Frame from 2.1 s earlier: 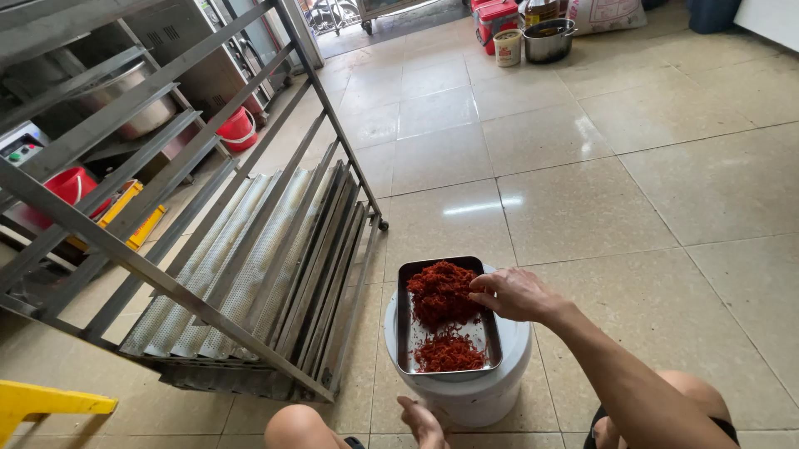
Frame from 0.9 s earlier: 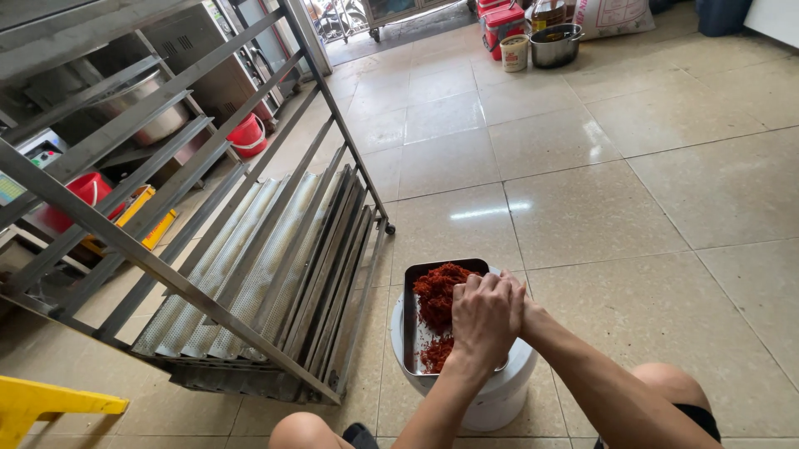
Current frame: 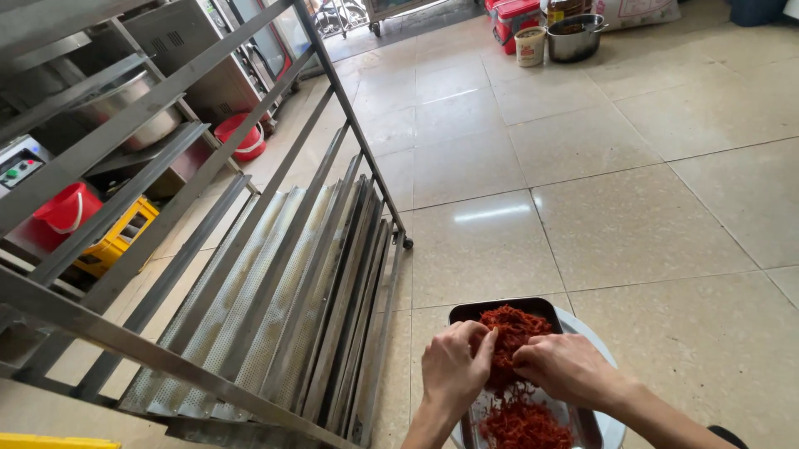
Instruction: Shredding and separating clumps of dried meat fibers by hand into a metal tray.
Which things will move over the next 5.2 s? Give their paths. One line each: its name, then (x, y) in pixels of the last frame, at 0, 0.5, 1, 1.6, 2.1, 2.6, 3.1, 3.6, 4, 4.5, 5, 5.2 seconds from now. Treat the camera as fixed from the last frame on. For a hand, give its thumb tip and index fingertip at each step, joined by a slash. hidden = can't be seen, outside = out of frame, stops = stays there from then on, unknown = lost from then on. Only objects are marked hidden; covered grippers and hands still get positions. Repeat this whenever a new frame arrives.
left hand: (490, 335)/(485, 336) (444, 280)/(434, 297) (462, 295)/(461, 305) (475, 304)/(470, 308) (500, 327)/(507, 328) (492, 337)/(502, 340) (493, 332)/(499, 331) (501, 345)/(504, 336) (499, 338)/(503, 332) (500, 341)/(502, 327) (497, 334)/(500, 329) (496, 335)/(497, 327)
right hand: (519, 363)/(525, 367) (526, 281)/(536, 278) (523, 308)/(519, 296) (516, 313)/(518, 309) (510, 321)/(511, 319) (514, 326)/(517, 322) (507, 332)/(507, 328) (504, 328)/(508, 327) (515, 319)/(516, 321) (511, 333)/(510, 328) stops

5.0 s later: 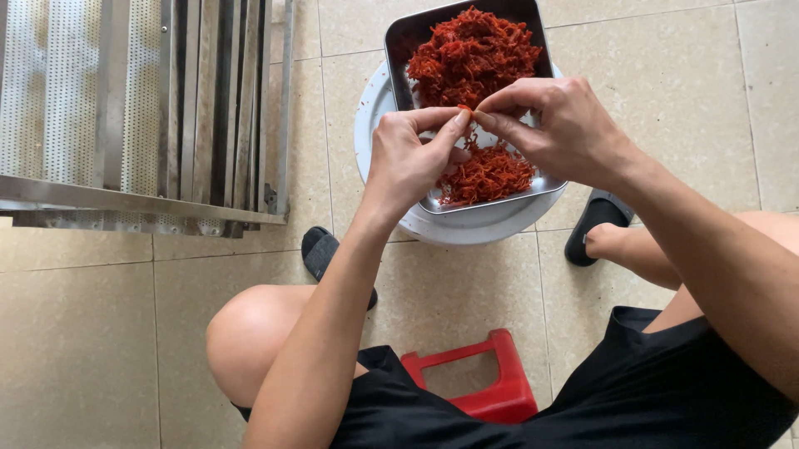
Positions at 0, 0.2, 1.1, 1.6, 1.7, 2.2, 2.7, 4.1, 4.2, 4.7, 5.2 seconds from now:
left hand: (466, 121)/(466, 116) (463, 125)/(461, 114) (449, 120)/(453, 110) (458, 124)/(461, 112) (459, 123)/(463, 111) (463, 124)/(469, 113) (461, 129)/(465, 117) (449, 117)/(455, 116) (448, 115)/(456, 115) (455, 118)/(462, 115) (443, 160)/(448, 173)
right hand: (486, 125)/(479, 114) (483, 116)/(479, 108) (489, 133)/(479, 116) (481, 130)/(471, 119) (479, 130)/(472, 118) (479, 129)/(471, 117) (480, 129)/(475, 119) (483, 136)/(478, 130) (484, 136)/(479, 127) (481, 132)/(477, 126) (502, 170)/(501, 173)

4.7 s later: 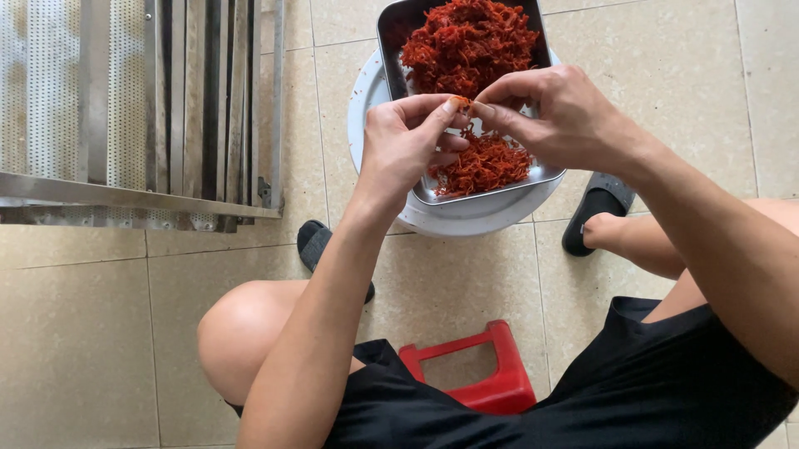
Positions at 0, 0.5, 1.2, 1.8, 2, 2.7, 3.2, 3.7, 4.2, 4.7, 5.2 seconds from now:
small clump of red dried meat: hidden hidden hidden hidden (479, 57) (477, 90) (488, 84) (483, 96) (454, 90) (437, 79) (481, 97)
left hand: (455, 105)/(462, 103) (442, 150)/(446, 162) (443, 168)/(459, 136) (449, 141)/(448, 155) (455, 129)/(452, 140) (461, 81)/(477, 75) (457, 85)/(467, 77) (470, 94)/(478, 88) (445, 83)/(450, 82) (433, 76)/(437, 75) (469, 96)/(481, 101)
right hand: (482, 121)/(477, 114) (501, 160)/(500, 163) (505, 151)/(484, 148) (471, 86)/(460, 50) (487, 68)/(478, 44) (496, 90)/(496, 80) (509, 70)/(503, 80) (499, 88)/(500, 98) (493, 118)/(485, 103) (498, 98)/(503, 111) (498, 93)/(504, 102)

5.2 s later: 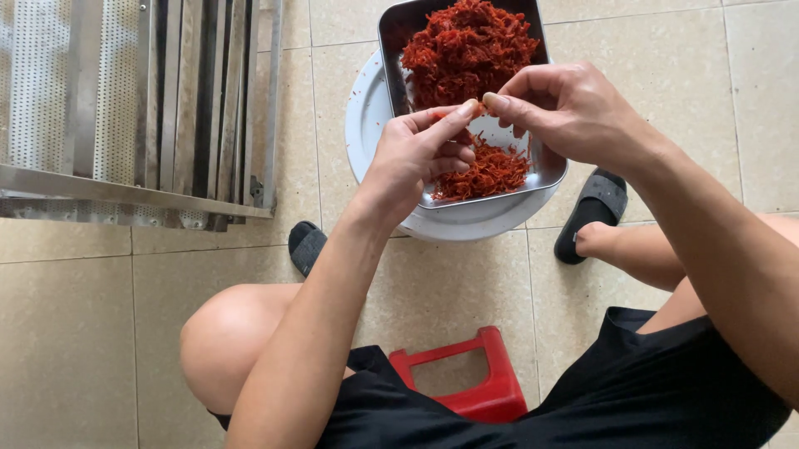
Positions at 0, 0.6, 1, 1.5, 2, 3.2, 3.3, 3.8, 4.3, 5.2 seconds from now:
small clump of red dried meat: (477, 111) (476, 107) (474, 123) (440, 136) (450, 129) (476, 122) (478, 121) (473, 104) (474, 111) (432, 95)
left hand: (465, 110)/(477, 115) (452, 117)/(463, 114) (474, 127)/(478, 111) (461, 135)/(462, 136) (463, 120)/(472, 120) (476, 124)/(487, 116) (475, 123)/(486, 115) (460, 113)/(469, 102) (471, 116)/(481, 106) (429, 93)/(437, 96)
right hand: (493, 108)/(499, 117) (507, 100)/(509, 109) (497, 117)/(502, 127) (499, 147)/(496, 130) (483, 151)/(477, 137) (493, 108)/(494, 112) (495, 109)/(501, 112) (497, 105)/(491, 106) (488, 106)/(492, 117) (485, 134)/(493, 122)

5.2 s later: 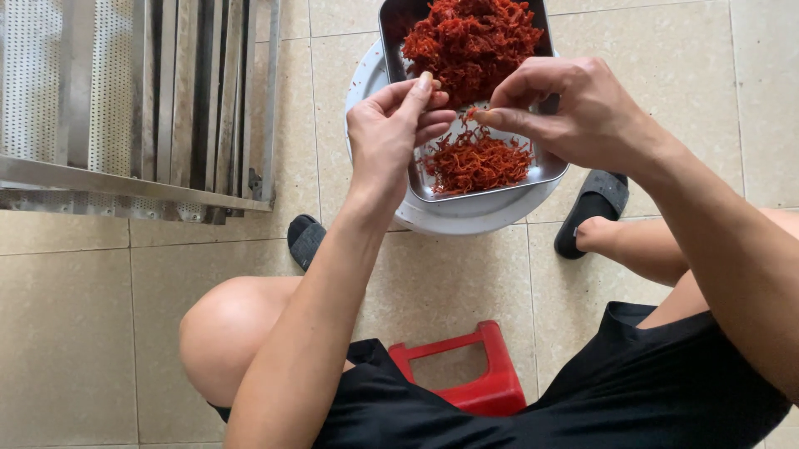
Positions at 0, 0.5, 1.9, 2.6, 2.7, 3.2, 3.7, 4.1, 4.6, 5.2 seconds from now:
small clump of red dried meat: (434, 86) (482, 93) (473, 92) (478, 101) (479, 100) (462, 103) (482, 100) (485, 107) (482, 123) (476, 120)
left hand: (431, 84)/(440, 88) (475, 114)/(485, 106) (460, 100)/(462, 88) (472, 111)/(474, 105) (474, 114)/(476, 107) (456, 112)/(457, 102) (465, 117)/(466, 110) (465, 125)/(469, 121) (467, 126)/(475, 136) (471, 121)/(460, 67)
right hand: (488, 127)/(497, 114) (495, 97)/(497, 90) (501, 94)/(502, 84) (495, 112)/(493, 100) (491, 112)/(489, 100) (499, 101)/(499, 95) (504, 78)/(509, 78) (505, 85)/(505, 92) (502, 114)/(500, 120) (482, 117)/(481, 101)

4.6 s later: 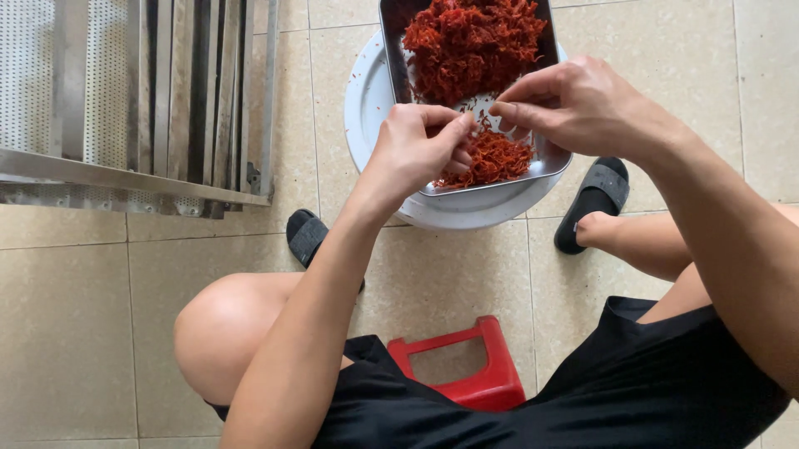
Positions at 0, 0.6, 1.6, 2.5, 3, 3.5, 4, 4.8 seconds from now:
small clump of red dried meat: (482, 121) (476, 118) (481, 95) (477, 94) (476, 103) (477, 100) (485, 111) (482, 101)
left hand: (467, 124)/(475, 134) (472, 119)/(460, 64) (466, 105)/(479, 96) (477, 109)/(482, 103) (476, 112)/(477, 105) (472, 107)/(478, 101) (481, 116)/(487, 116) (479, 116)/(483, 96)
right hand: (502, 113)/(500, 118) (482, 115)/(482, 99) (495, 99)/(493, 92) (489, 113)/(485, 99) (506, 103)/(501, 90) (503, 109)/(499, 89) (496, 118)/(492, 106) (493, 113)/(492, 102)

